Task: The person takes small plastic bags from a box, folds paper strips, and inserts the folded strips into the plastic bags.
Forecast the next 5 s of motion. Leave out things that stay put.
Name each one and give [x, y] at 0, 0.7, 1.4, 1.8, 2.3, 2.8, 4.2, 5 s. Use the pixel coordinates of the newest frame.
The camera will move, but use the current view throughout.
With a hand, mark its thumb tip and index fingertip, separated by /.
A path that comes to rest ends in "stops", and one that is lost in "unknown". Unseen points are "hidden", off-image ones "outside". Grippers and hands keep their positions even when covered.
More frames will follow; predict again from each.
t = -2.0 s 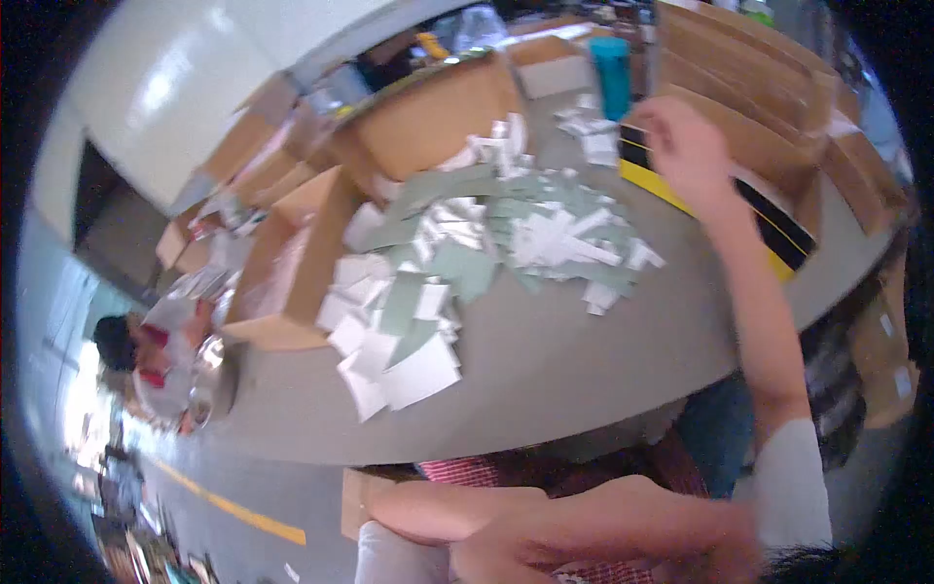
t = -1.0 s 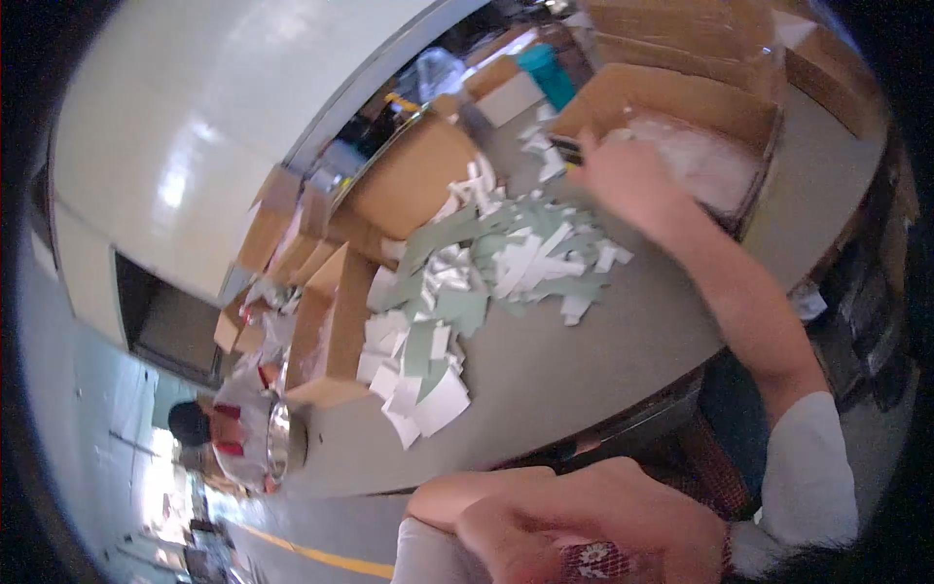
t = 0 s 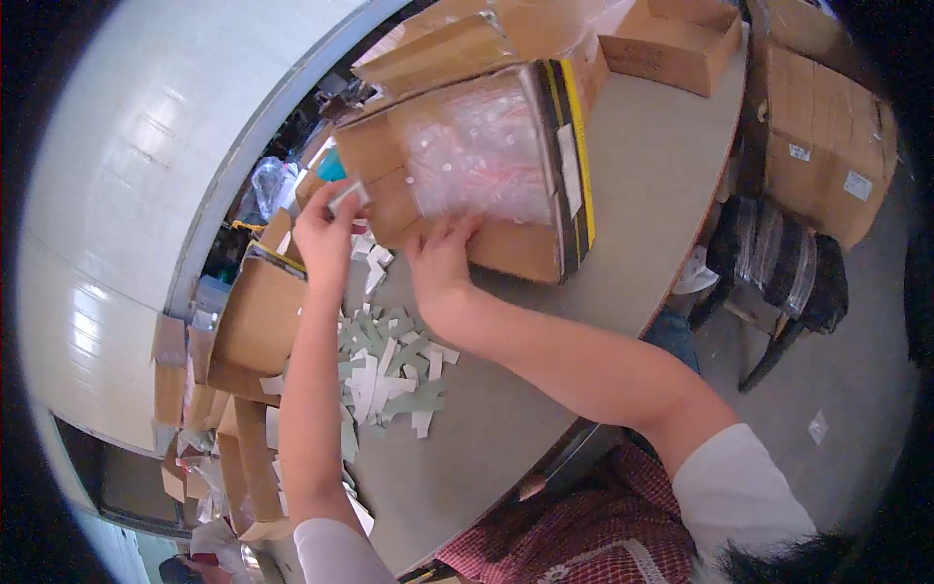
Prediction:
small clear zip bag: hidden [411, 228] [294, 292] [315, 381] [361, 437] [369, 454] [358, 453] [358, 448]
left hand: [355, 199]/[350, 183] [398, 240]/[408, 215] [296, 292]/[300, 282] [322, 400]/[331, 395] [351, 438]/[365, 436] [350, 447]/[352, 444] [371, 462]/[360, 452] [376, 445]/[361, 449]
right hand: [434, 277]/[426, 231] [416, 372]/[409, 353] [325, 344]/[323, 301] [322, 370]/[329, 363] [350, 420]/[356, 415] [356, 445]/[368, 445] [372, 455]/[355, 448] [377, 436]/[357, 440]

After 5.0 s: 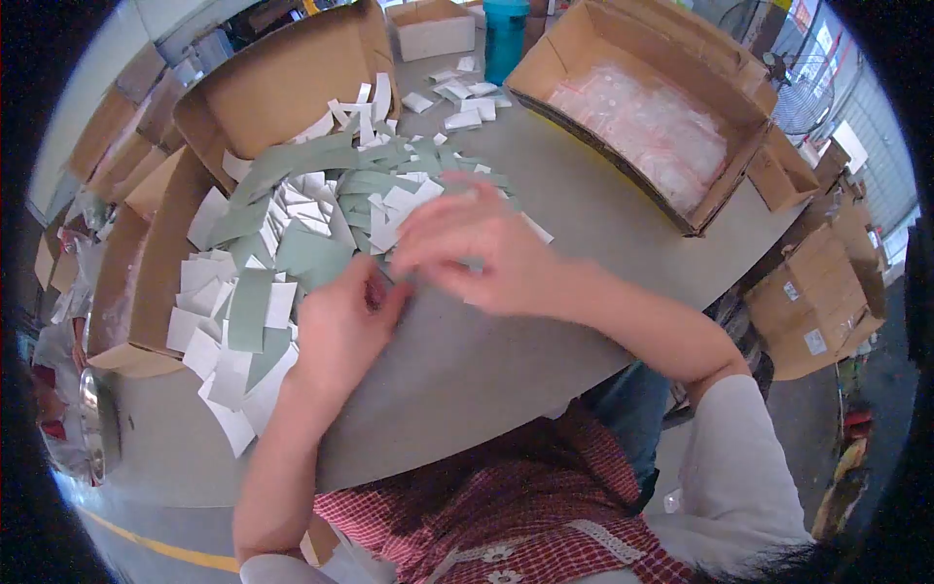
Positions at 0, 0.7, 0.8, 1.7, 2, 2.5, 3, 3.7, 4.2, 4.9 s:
small clear zip bag: [382, 283] hidden hidden [301, 262] [300, 272] [297, 278] [294, 284] [290, 271] [307, 289] [317, 291]
green and white paper strips: hidden hidden hidden [382, 273] [380, 244] [367, 237] [365, 255] [372, 281] [364, 246] [368, 248]
left hand: [400, 291]/[374, 287] [313, 245]/[281, 256] [316, 255]/[276, 265] [353, 256]/[336, 229] [347, 244]/[351, 238] [358, 252]/[362, 268] [343, 245]/[353, 242] [352, 251]/[358, 251] [356, 253]/[365, 261] [371, 262]/[367, 263]
right hand: [439, 277]/[409, 269] [500, 163]/[512, 157] [503, 145]/[513, 138] [405, 273]/[403, 272] [408, 248]/[408, 250] [400, 274]/[404, 278] [394, 290]/[382, 276] [417, 296]/[373, 270] [396, 259]/[388, 280] [396, 261]/[391, 266]

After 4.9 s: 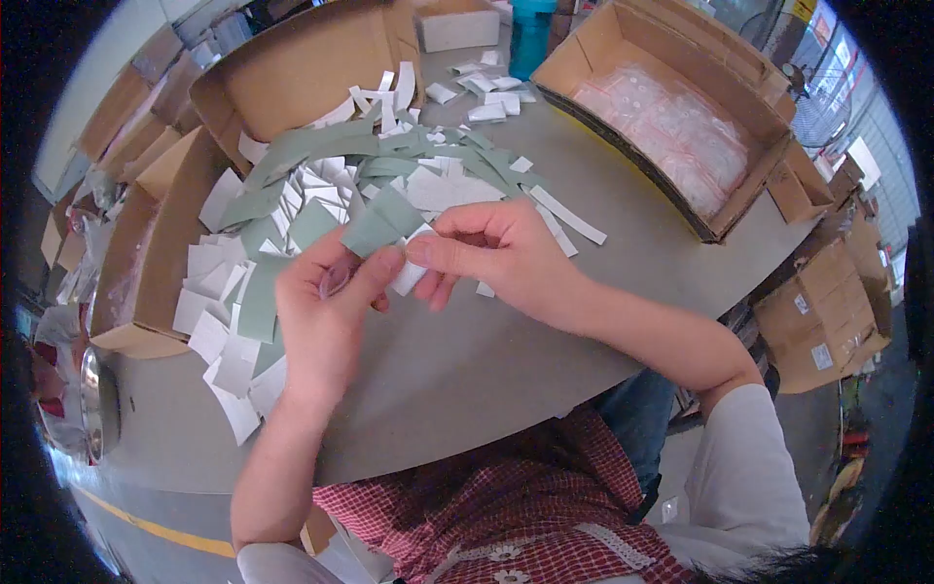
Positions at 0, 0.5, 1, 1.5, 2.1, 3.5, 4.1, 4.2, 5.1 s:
small clear zip bag: [336, 277] [341, 264] hidden hidden [386, 282] [416, 328] [412, 307] [411, 304] [443, 288]
green and white paper strips: [391, 235] [397, 240] [411, 267] [402, 254] [436, 239] [415, 319] [412, 308] [411, 306] [447, 292]
left hand: [394, 249]/[389, 251] [386, 248]/[393, 243] [396, 246]/[414, 252] [380, 235]/[407, 241] [434, 281]/[423, 275] [478, 328]/[475, 311] [387, 244]/[435, 238] [381, 239]/[426, 226] [418, 271]/[414, 244]
right hand: [422, 250]/[414, 255] [430, 277]/[413, 259] [437, 272]/[429, 249] [429, 267]/[430, 239] [447, 224]/[440, 221] [432, 313]/[422, 298] [406, 324]/[417, 285] [416, 296]/[427, 267] [434, 267]/[425, 252]

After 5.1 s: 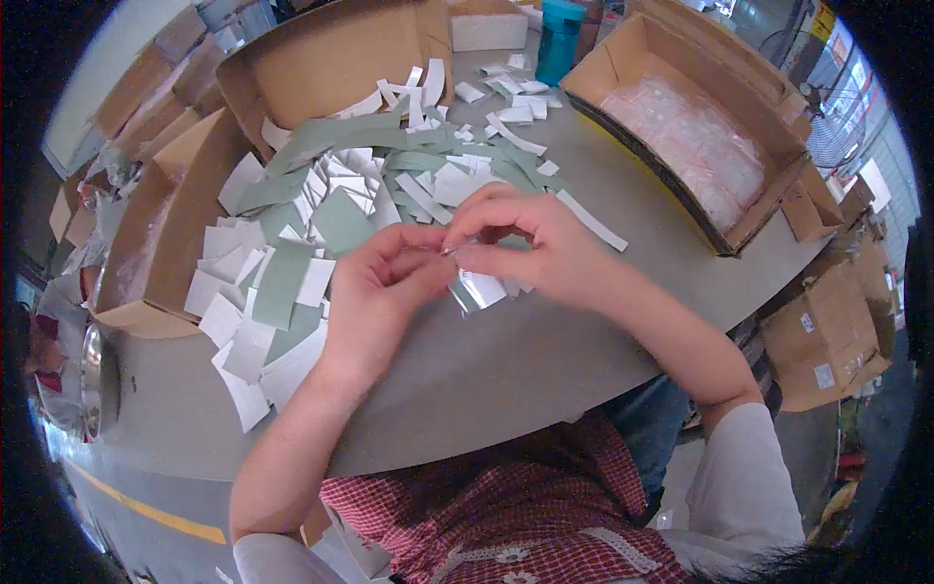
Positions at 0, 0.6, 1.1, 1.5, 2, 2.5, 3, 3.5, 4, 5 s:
small clear zip bag: [473, 283] [450, 258] [439, 264] [453, 280] [453, 293] [458, 297] [456, 317] [439, 301] [450, 289] [547, 88]
green and white paper strips: [476, 288] [452, 259] [439, 267] [453, 281] [454, 296] [459, 300] [457, 321] [440, 306] [451, 292] [547, 88]
left hand: [448, 265]/[445, 238] [464, 276]/[449, 248] [455, 298]/[456, 269] [465, 313]/[470, 290] [448, 268]/[441, 262] [439, 269]/[436, 265] [443, 269]/[442, 270] [424, 253]/[424, 257] [417, 244]/[419, 247] [316, 263]/[290, 211]
right hand: [466, 262]/[457, 247] [468, 258]/[467, 235] [499, 271]/[470, 251] [502, 277]/[492, 260] [480, 264]/[482, 248] [473, 268]/[479, 259] [468, 284]/[474, 270] [476, 290]/[485, 274] [489, 255]/[497, 265] [490, 225]/[485, 197]

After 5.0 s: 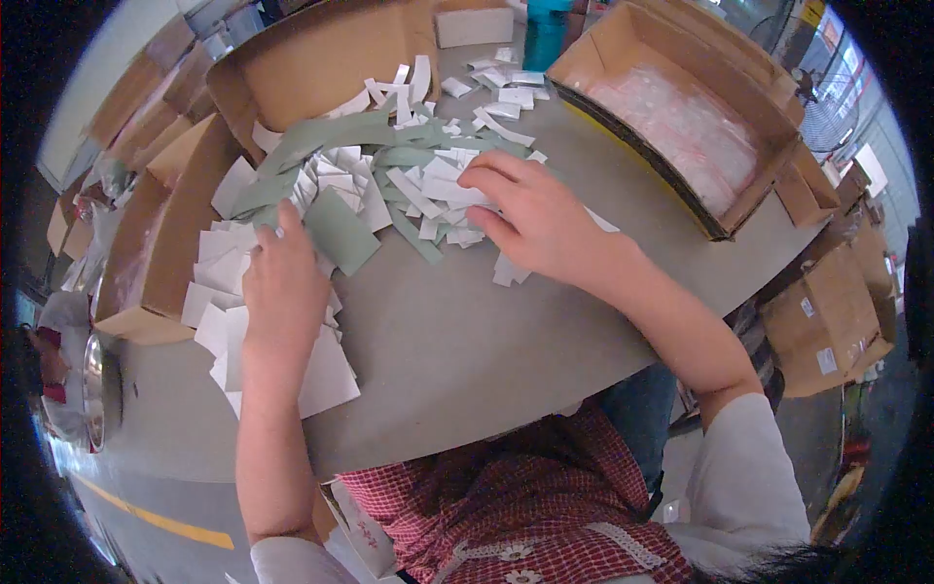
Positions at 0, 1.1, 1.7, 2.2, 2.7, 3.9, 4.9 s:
green and white paper strips: [340, 232] [386, 237] [425, 230] [429, 248] [419, 240] [405, 243] [393, 221]
left hand: [308, 262]/[281, 211] [394, 231]/[388, 208] [399, 224]/[417, 210] [414, 240]/[428, 228] [392, 219]/[409, 206] [385, 219]/[399, 214] [394, 237]/[400, 214]
right hand: [477, 216]/[471, 189] [516, 154]/[514, 141] [460, 231]/[470, 224] [451, 246]/[478, 226] [439, 265]/[444, 270] [457, 293]/[421, 273] [449, 257]/[430, 232]

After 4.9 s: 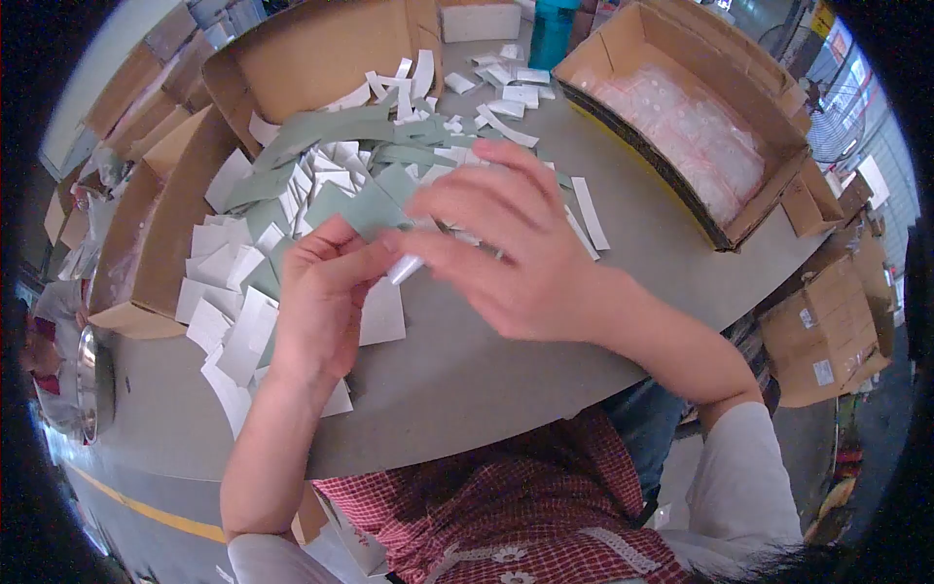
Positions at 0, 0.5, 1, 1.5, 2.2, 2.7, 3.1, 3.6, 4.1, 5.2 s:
black and yellow cardboard box: [680, 126] [680, 126] [680, 126] [680, 126] [680, 126] [680, 126] [680, 126] [677, 145] [663, 149] [663, 149]
green and white paper strips: [388, 222] [415, 231] [418, 250] [417, 255] [441, 282] [453, 206] [484, 182] [528, 149] [575, 117] [462, 307]
small clear zip bag: hidden hidden hidden hidden hidden hidden [614, 89] [602, 60] [502, 64] [427, 255]
left hand: [389, 239]/[395, 214] [408, 243]/[429, 225] [388, 237]/[414, 228] [416, 257]/[430, 230] [425, 239]/[453, 261] [442, 172]/[434, 183] [599, 82]/[616, 65] [591, 60]/[601, 46] [497, 65]/[486, 79] [417, 235]/[401, 254]
right hand: [445, 263]/[426, 236] [465, 266]/[441, 243] [451, 285]/[445, 272] [457, 306]/[452, 296] [446, 271]/[469, 247] [472, 242]/[471, 214] [481, 236]/[470, 198] [478, 234]/[465, 198] [577, 92]/[560, 119] [470, 297]/[469, 297]

